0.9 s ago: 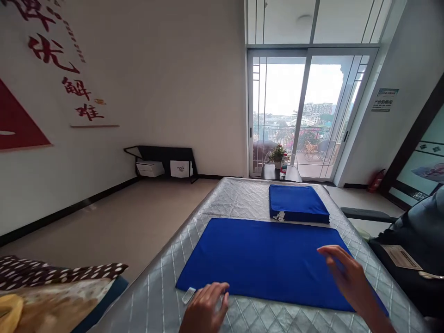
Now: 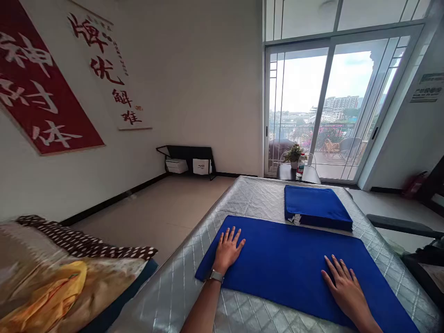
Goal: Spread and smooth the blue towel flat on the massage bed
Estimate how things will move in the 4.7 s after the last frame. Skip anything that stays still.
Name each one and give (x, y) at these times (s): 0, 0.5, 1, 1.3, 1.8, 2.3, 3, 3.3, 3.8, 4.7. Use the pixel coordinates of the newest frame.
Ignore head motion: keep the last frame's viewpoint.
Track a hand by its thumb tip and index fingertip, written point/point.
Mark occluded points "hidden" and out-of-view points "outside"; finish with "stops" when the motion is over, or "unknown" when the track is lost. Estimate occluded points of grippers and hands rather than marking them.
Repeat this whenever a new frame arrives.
left hand: (245, 240)/(242, 229) (241, 243)/(237, 231) (278, 257)/(280, 245) (293, 236)/(295, 230) (291, 235)/(293, 227) (285, 234)/(282, 224) (240, 225)/(238, 217) (238, 225)/(236, 216) (237, 225)/(237, 216) (288, 232)/(290, 232)
right hand: (324, 276)/(326, 259) (322, 271)/(324, 256) (286, 240)/(289, 229) (290, 243)/(288, 232) (292, 242)/(290, 230) (295, 239)/(297, 228) (348, 247)/(350, 241) (352, 250)/(358, 241) (358, 257)/(359, 246) (293, 236)/(288, 231)

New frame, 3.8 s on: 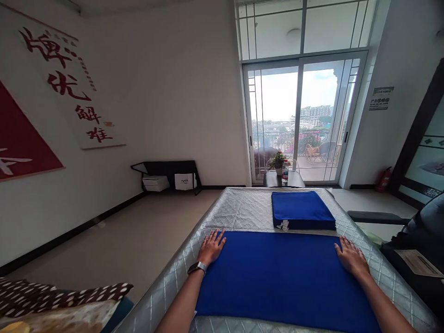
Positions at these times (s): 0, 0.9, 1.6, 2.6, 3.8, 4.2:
left hand: (224, 239)/(224, 230) (276, 239)/(278, 239) (275, 241)/(277, 234) (277, 245)/(278, 235) (277, 245)/(279, 236) (265, 245)/(264, 235)
right hand: (343, 253)/(343, 243) (281, 242)/(277, 238) (279, 244)/(276, 234) (279, 245)/(276, 234) (279, 245)/(276, 234) (296, 247)/(295, 237)

